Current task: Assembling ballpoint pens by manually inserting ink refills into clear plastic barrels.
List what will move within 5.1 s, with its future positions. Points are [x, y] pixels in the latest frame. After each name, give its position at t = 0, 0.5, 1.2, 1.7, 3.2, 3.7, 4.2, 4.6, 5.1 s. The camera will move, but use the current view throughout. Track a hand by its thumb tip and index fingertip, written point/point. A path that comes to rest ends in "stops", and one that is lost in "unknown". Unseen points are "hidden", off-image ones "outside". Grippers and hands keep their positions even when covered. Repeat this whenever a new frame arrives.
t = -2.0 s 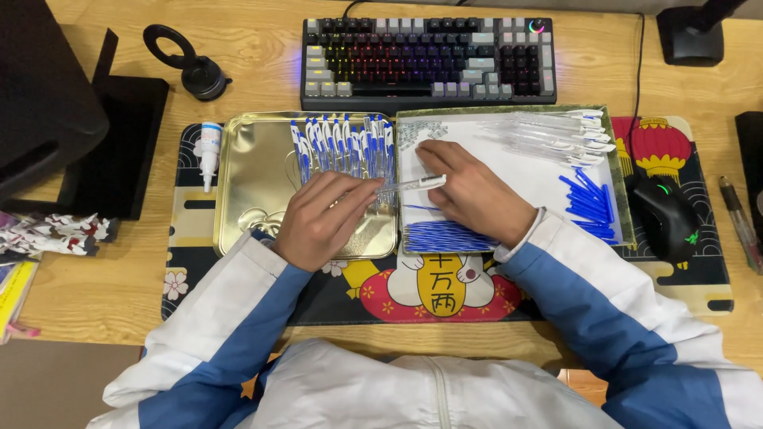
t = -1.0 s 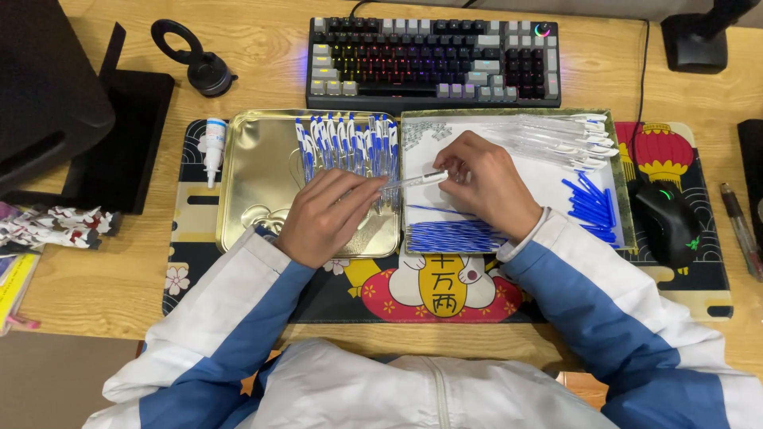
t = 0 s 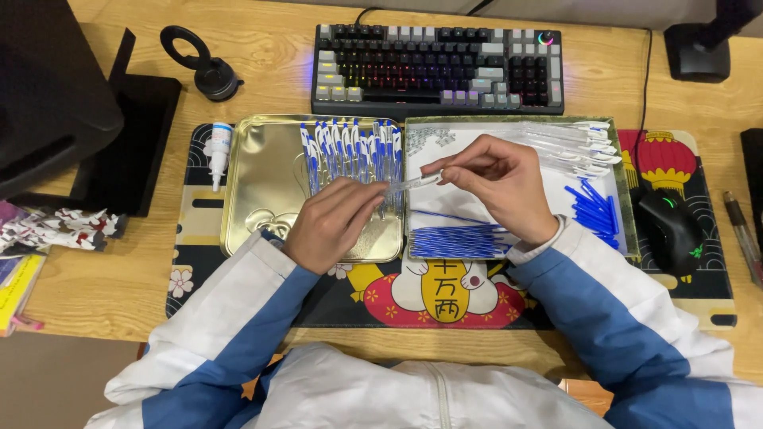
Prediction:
clear pen barrel with white clip: [402, 186] [402, 189] [396, 173] [391, 166] [403, 186] [405, 186] [410, 191] [411, 197] [424, 214]
blue ink refill: [451, 217] [451, 217] [460, 214] [510, 126] [401, 187] [403, 187] [407, 191] [408, 198] [422, 214]
blue pen plunger: hidden hidden hidden hidden hidden hidden [577, 223] [503, 208] [484, 216]
left hand: [380, 200]/[391, 187] [382, 202]/[394, 188] [374, 192]/[382, 179] [363, 185]/[373, 167] [386, 202]/[389, 186] [386, 205]/[392, 188] [388, 206]/[394, 189] [384, 208]/[398, 197] [393, 220]/[411, 210]
right hand: [441, 172]/[446, 168] [468, 207]/[463, 199] [465, 220]/[460, 213] [537, 117]/[528, 114] [562, 241]/[567, 234] [573, 242]/[571, 248] [543, 218]/[531, 209] [489, 215]/[490, 199] [479, 223]/[480, 212]

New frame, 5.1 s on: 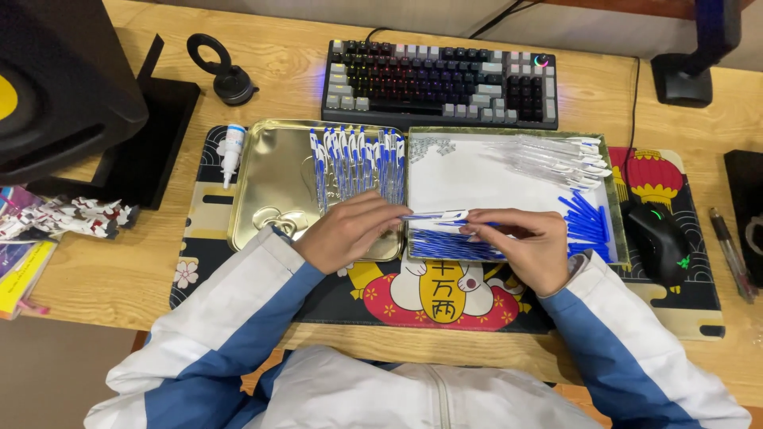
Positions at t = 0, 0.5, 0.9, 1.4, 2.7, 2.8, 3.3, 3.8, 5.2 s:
clear pen barrel with white clip: [423, 217] [423, 221] [426, 215] [425, 217] [429, 226] [428, 226] [432, 228] [433, 219] [551, 184]
left hand: [393, 222]/[410, 212] [392, 223]/[410, 213] [390, 221]/[408, 208] [391, 221]/[407, 210] [398, 233]/[415, 220] [398, 230]/[414, 219] [404, 236]/[422, 223] [403, 229]/[417, 217] [403, 227]/[417, 218]
right hand: [475, 227]/[475, 216] [475, 230]/[475, 220] [491, 224]/[493, 219] [485, 226]/[484, 218] [472, 240]/[466, 222] [483, 238]/[458, 223] [495, 225]/[474, 221] [495, 215]/[484, 219] [478, 239]/[464, 223]

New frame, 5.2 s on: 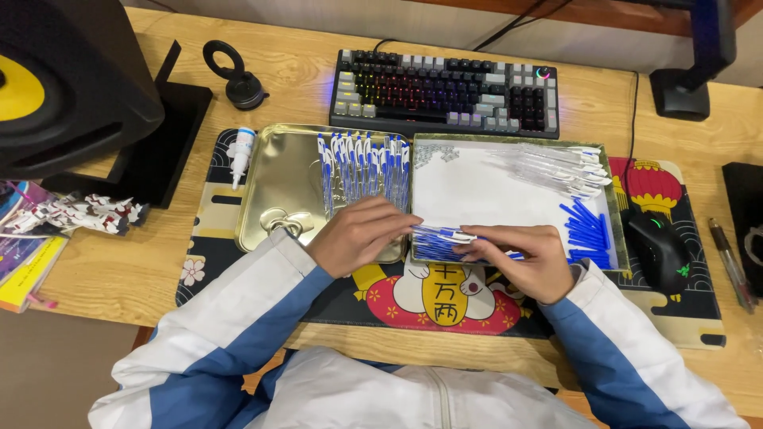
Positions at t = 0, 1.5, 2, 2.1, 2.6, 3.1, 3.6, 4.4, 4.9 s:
clear pen barrel with white clip: [551, 192] [435, 240] [439, 240] [441, 243] [450, 255] [445, 251] [445, 248] [318, 181] [322, 180]
blue ink refill: [432, 231] [433, 240] [437, 240] [439, 243] [447, 255] [442, 251] [443, 248] hidden hidden
blue pen plunger: [479, 240] [479, 251] [481, 244] [483, 249] [494, 259] [485, 256] [488, 250] [312, 153] [315, 151]
left hand: [406, 232]/[420, 223] [408, 240]/[424, 230] [411, 240]/[426, 231] [413, 244]/[428, 235] [422, 255]/[438, 244] [417, 246]/[436, 239] [419, 247]/[437, 239] [327, 191]/[312, 199] [331, 188]/[311, 197]
right hand: [479, 245]/[466, 229] [494, 262]/[456, 242] [468, 267]/[456, 237] [457, 276]/[447, 240] [457, 271]/[446, 251] [496, 248]/[445, 245] [460, 262]/[445, 243] [497, 209]/[480, 198] [513, 202]/[511, 191]

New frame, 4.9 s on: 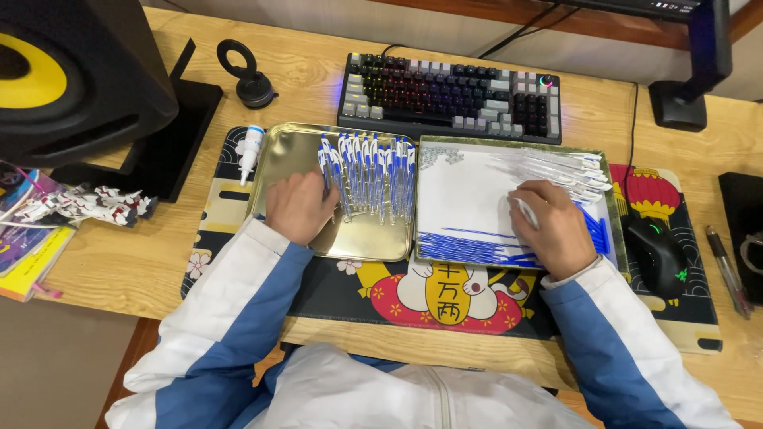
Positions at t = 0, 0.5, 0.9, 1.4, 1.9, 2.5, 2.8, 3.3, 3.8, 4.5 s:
clear pen barrel with white clip: hidden hidden hidden hidden hidden hidden [548, 197] [446, 211] [427, 193] [433, 193]
left hand: [337, 188]/[316, 197] [342, 188]/[319, 173] [342, 184]/[319, 180] [338, 179]/[316, 157] [342, 174]/[319, 138] [344, 177]/[323, 138] [342, 173]/[320, 138] [393, 204]/[410, 182] [385, 202]/[399, 189] [395, 200]/[407, 186]
right hand: [515, 207]/[513, 196] [518, 208]/[518, 197] [520, 206]/[521, 195] [529, 203]/[527, 190] [542, 203]/[541, 190] [536, 205]/[538, 198] [528, 207]/[533, 198] [446, 214]/[436, 205] [439, 215]/[432, 173] [437, 206]/[427, 178]

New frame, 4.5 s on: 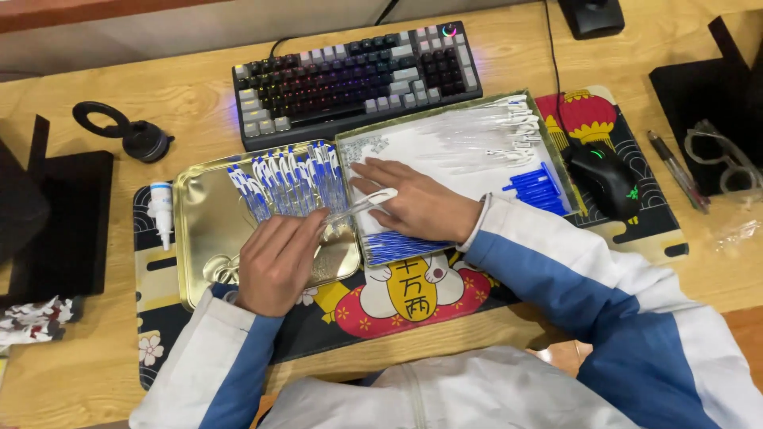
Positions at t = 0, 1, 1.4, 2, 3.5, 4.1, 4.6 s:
clear pen barrel with white clip: [358, 207] [356, 205] [354, 204] [347, 200] [339, 201] [337, 198] [331, 189]
blue ink refill: hidden hidden hidden [416, 227] [407, 231] [397, 223] [403, 146]
left hand: [320, 227]/[327, 210] [318, 228]/[327, 215] [317, 228]/[324, 215] [311, 227]/[319, 212] [310, 225]/[318, 210] [306, 225]/[314, 210] [301, 222]/[307, 204]
right hand: [373, 211]/[354, 185] [381, 197]/[358, 176] [393, 189]/[387, 184] [374, 166]/[364, 163] [397, 241]/[395, 234] [395, 217]/[396, 216] [402, 147]/[398, 139]

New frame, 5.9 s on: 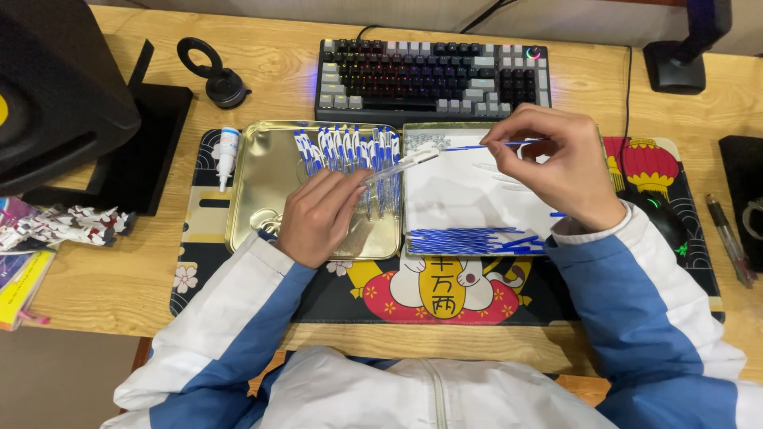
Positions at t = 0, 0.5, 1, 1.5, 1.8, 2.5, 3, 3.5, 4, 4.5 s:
clear pen barrel with white clip: [398, 167] [411, 187] [409, 188] [411, 189] [411, 190] [412, 191] [425, 208] [423, 214] [419, 220] [421, 222]
blue ink refill: [491, 145] [467, 177] [404, 190] [405, 192] [407, 191] [409, 193] [422, 209] [420, 215] [417, 221] [419, 223]
blue pen plunger: hidden hidden hidden [574, 218] [568, 214] [517, 196] [479, 213] [479, 218] [478, 231] [489, 233]
left hand: [361, 188]/[369, 177] [370, 200]/[383, 188] [378, 207]/[383, 190] [379, 207]/[386, 191] [379, 206]/[385, 192] [377, 204]/[387, 192] [383, 214]/[398, 203] [377, 214]/[393, 204] [380, 218]/[399, 207] [384, 221]/[401, 210]
right hand: [488, 145]/[487, 141] [463, 175]/[453, 169] [502, 208]/[504, 194] [565, 233]/[557, 224] [561, 218]/[555, 213] [506, 203]/[503, 191] [486, 213]/[460, 201] [484, 223]/[468, 210] [471, 236]/[455, 215] [471, 235]/[463, 215]

